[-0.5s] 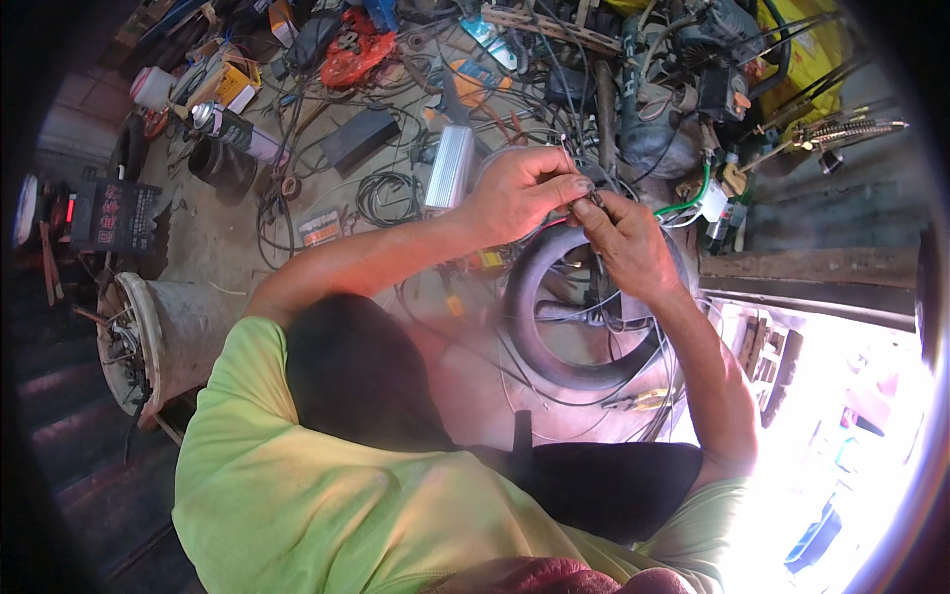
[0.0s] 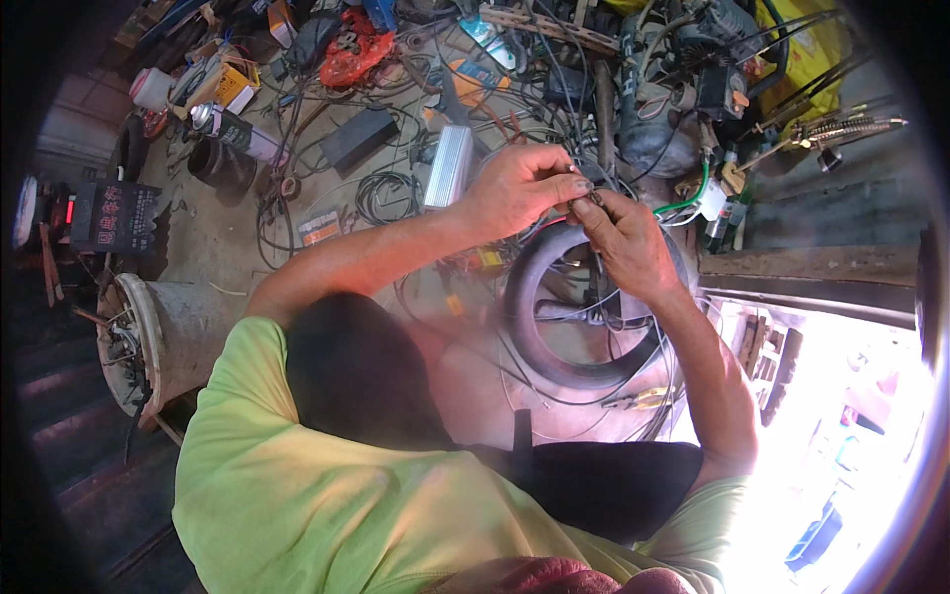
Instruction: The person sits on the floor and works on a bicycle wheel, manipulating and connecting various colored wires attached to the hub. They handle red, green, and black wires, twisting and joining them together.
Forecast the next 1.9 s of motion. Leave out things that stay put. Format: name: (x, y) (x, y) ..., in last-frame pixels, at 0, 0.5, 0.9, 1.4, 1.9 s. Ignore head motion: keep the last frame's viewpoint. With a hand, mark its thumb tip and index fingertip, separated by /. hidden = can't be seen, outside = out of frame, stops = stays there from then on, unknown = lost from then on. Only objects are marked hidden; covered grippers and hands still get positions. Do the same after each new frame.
small black connector with cable: (597, 198) (597, 198) (598, 201) (657, 177) (742, 185)
thin white wire: (574, 165) (592, 185) (602, 183) (616, 177) (636, 171)
left hand: (582, 182)/(576, 188) (583, 191)/(581, 195) (580, 191)/(581, 195) (566, 176)/(584, 161) (549, 168)/(558, 175)
right hand: (579, 204)/(580, 221) (582, 204)/(585, 221) (582, 207)/(583, 221) (637, 184)/(627, 201) (727, 179)/(708, 189)

